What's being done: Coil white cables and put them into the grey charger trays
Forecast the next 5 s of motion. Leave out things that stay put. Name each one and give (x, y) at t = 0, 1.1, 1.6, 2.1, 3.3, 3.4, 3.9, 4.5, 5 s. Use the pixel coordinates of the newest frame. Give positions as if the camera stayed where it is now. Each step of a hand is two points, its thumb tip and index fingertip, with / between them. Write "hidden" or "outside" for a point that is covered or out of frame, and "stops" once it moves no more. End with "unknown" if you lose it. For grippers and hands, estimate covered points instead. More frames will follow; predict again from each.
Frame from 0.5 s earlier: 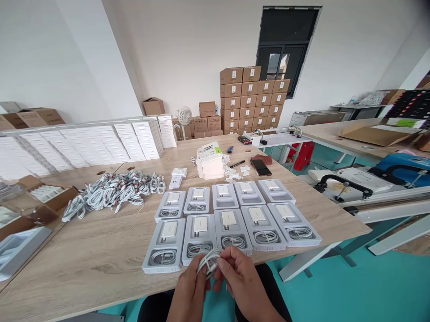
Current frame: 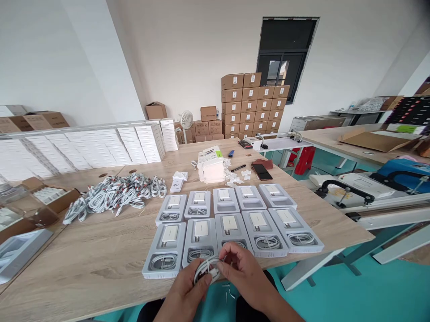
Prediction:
coiled white cable: (207, 269) (218, 212) (225, 208) stops
coiled white cable: hidden (108, 211) (102, 210) (204, 268) (213, 257) (213, 257) (216, 264) (215, 265) (218, 283)
left hand: (216, 268)/(212, 279) (123, 213)/(113, 212) (107, 212)/(110, 212) (196, 267)/(190, 245) (203, 252)/(205, 280) (203, 252)/(203, 278) (212, 261)/(213, 271) (211, 262)/(213, 272) (210, 277)/(214, 268)
right hand: (219, 263)/(222, 264) (221, 213)/(223, 216) unknown

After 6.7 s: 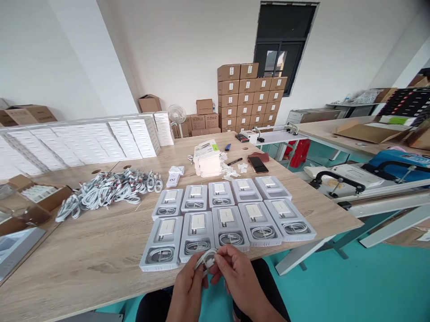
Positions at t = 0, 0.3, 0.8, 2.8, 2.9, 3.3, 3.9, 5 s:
coiled white cable: (207, 261) (209, 260) (248, 193) stops
coiled white cable: hidden hidden hidden (162, 239) (217, 254) (316, 297) (285, 300) (283, 280)
left hand: (203, 260)/(206, 254) (205, 257)/(207, 249) (140, 231)/(140, 224) (163, 252)/(162, 258) (224, 271)/(219, 285) (299, 275)/outside (266, 277)/(274, 318) (294, 283)/(283, 262)
right hand: (216, 254)/(215, 264) (216, 259)/(215, 255) (255, 188)/(254, 190) unknown

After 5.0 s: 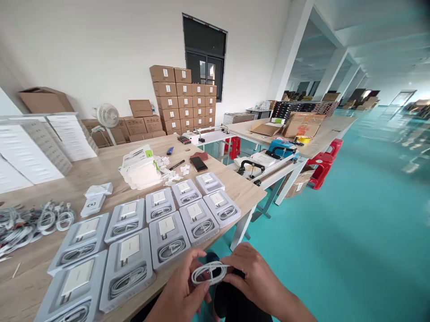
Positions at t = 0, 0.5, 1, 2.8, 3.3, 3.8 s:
coiled white cable: (209, 273) (211, 272) (213, 267) (212, 187) (211, 188) (209, 192)
left hand: (212, 272)/(207, 255) (212, 262)/(211, 291) (212, 267)/(214, 283) unknown
right hand: (222, 277)/(221, 271) (233, 259)/(235, 271) (221, 255)/(220, 268) (214, 185)/(214, 184) (213, 184)/(210, 188) (217, 188)/(213, 191)

